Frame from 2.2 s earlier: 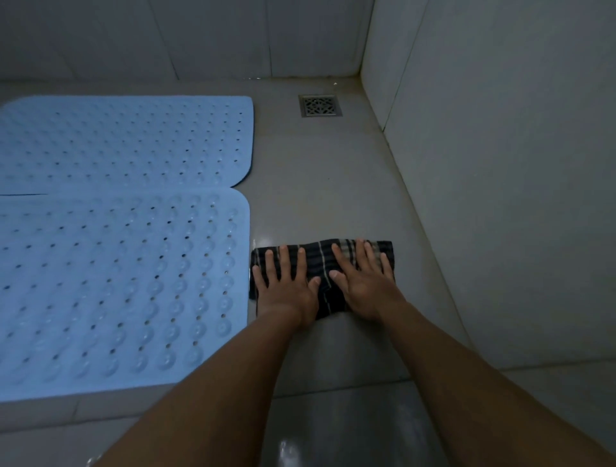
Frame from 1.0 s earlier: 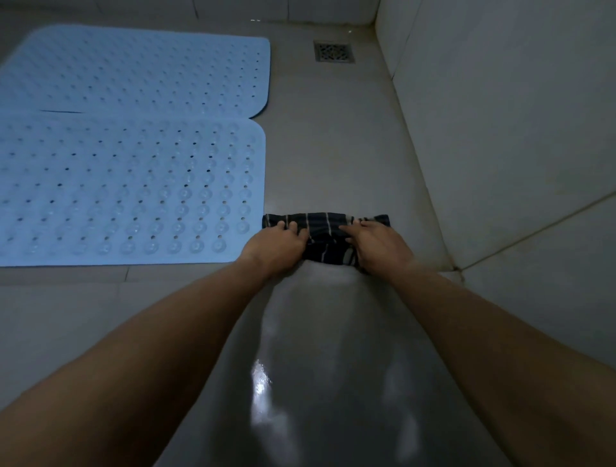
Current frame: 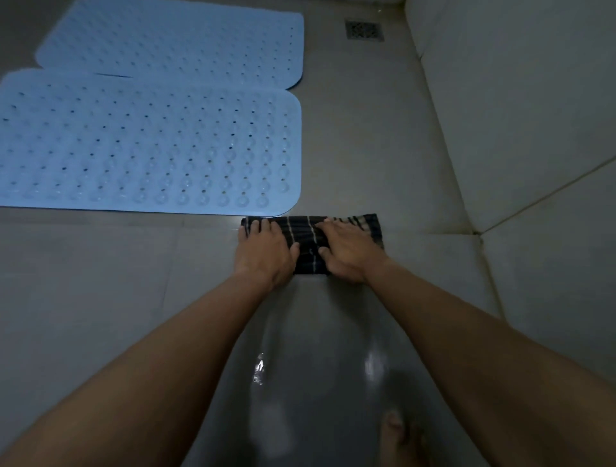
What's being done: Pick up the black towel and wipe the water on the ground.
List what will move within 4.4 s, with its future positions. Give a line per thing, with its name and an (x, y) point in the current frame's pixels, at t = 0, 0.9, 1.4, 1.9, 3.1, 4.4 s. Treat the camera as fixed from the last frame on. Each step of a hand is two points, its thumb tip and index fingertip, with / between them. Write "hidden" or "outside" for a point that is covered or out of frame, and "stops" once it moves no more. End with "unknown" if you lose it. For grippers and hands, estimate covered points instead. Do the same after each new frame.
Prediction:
black striped towel: (310, 245) (245, 248) (210, 247) (174, 247) (4, 236) outside
left hand: (294, 240)/(270, 226) (223, 247)/(209, 217) (193, 238)/(175, 216) (155, 238)/(138, 213) outside outside
right hand: (320, 245)/(318, 221) (260, 247)/(257, 220) (217, 246)/(229, 219) (178, 245)/(186, 219) (5, 240)/(17, 213) outside

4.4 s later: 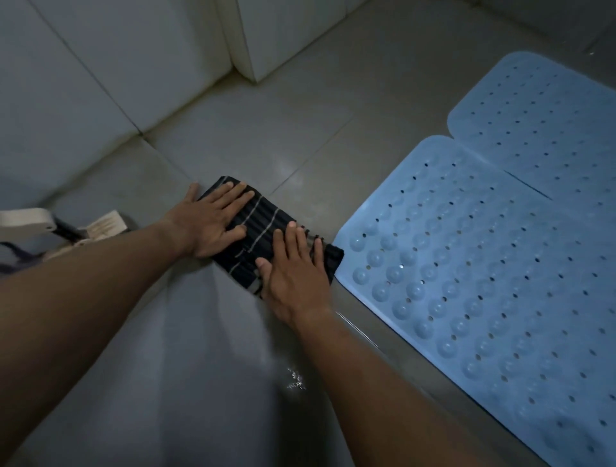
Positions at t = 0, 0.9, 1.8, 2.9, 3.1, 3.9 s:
black striped towel: (263, 242) (283, 198) (335, 136) (378, 104) (388, 90) (414, 62)
left hand: (248, 226)/(251, 188) (271, 180)/(268, 149) (327, 127)/(328, 96) (366, 95)/(364, 66) (380, 82)/(381, 54) (406, 57)/(408, 30)
right hand: (264, 254)/(281, 226) (287, 213)/(301, 184) (345, 136)/(370, 124) (391, 105)/(410, 88) (400, 93)/(421, 78) (425, 64)/(447, 50)

